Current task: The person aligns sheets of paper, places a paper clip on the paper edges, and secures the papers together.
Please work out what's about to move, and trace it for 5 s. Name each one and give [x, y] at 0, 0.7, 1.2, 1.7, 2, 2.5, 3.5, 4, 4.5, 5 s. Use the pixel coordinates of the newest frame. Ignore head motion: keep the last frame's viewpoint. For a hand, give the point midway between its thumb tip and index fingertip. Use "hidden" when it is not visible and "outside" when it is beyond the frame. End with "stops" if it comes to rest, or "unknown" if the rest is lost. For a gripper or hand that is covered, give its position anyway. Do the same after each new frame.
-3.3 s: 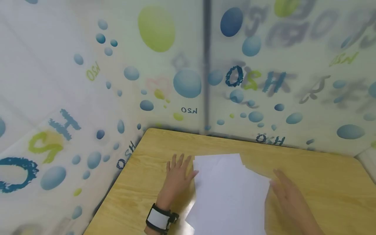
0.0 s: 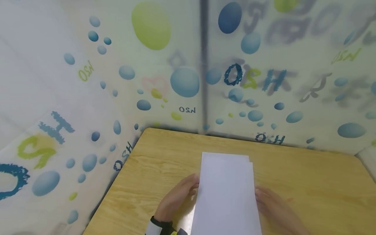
stack of white paper sheets: [226, 198] [225, 198] [227, 199] [226, 198] [226, 199] [230, 198] [233, 188] [234, 181] [239, 164] [241, 159]
left hand: [194, 178] [190, 176] [193, 178] [195, 179] [193, 178] [195, 179] [207, 175] [208, 170] [205, 166] [207, 159]
right hand: [254, 193] [256, 192] [255, 194] [254, 192] [253, 192] [252, 196] [258, 183] [263, 176] [266, 171] [268, 166]

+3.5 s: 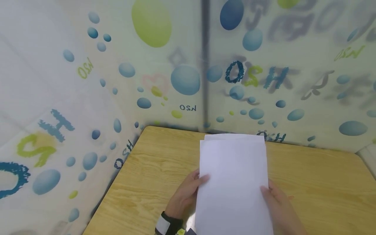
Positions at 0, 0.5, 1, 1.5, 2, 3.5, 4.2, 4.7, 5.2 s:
stack of white paper sheets: [234, 186] [235, 179] [240, 162] [243, 157] [242, 159] [240, 165] stops
left hand: [208, 173] [209, 168] [207, 164] [209, 158] [211, 158] [212, 163] [208, 161] [207, 157] [204, 154]
right hand: [259, 181] [265, 174] [268, 170] [270, 164] [267, 165] [260, 174] [259, 171] [265, 170] [268, 171]

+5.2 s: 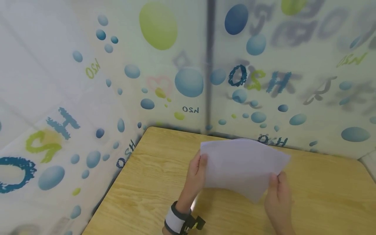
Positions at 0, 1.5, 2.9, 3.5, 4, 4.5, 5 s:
stack of white paper sheets: [240, 167] [241, 169] [234, 193] [232, 199] stops
left hand: [206, 156] [205, 159] [201, 163] [206, 160] [207, 164] stops
right hand: [270, 174] [268, 174] [262, 190] [262, 193] [261, 185] [291, 199] [289, 200]

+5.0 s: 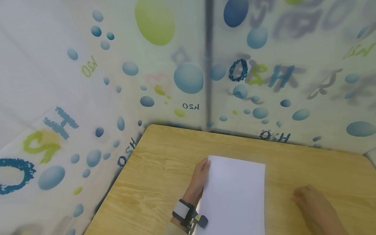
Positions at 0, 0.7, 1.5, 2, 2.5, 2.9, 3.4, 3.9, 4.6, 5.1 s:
small pink paper clip: [293, 198] [294, 194] [233, 158] [224, 156] [217, 156] [215, 155] stops
right hand: [291, 197] [292, 192] [232, 157] [222, 154] [217, 155] [216, 155] [214, 155] [214, 157] [213, 155] [212, 154]

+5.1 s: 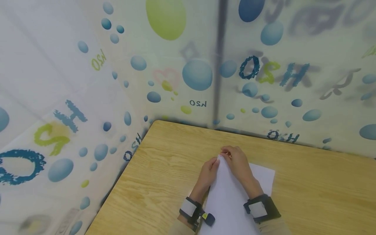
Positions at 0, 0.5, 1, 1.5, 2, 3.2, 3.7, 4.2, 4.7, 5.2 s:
right hand: [219, 152] [219, 153] [219, 154] [219, 154] [219, 155] [218, 156] [219, 156] [256, 153] [269, 168] [266, 180]

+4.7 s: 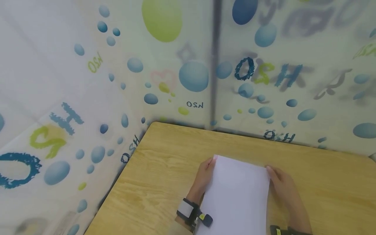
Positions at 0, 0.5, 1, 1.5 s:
small pink paper clip: [216, 157] [213, 156] [215, 155] [218, 150]
left hand: [214, 161] [211, 161] [213, 163] [212, 173]
right hand: [266, 168] [263, 180] [263, 183] [267, 179]

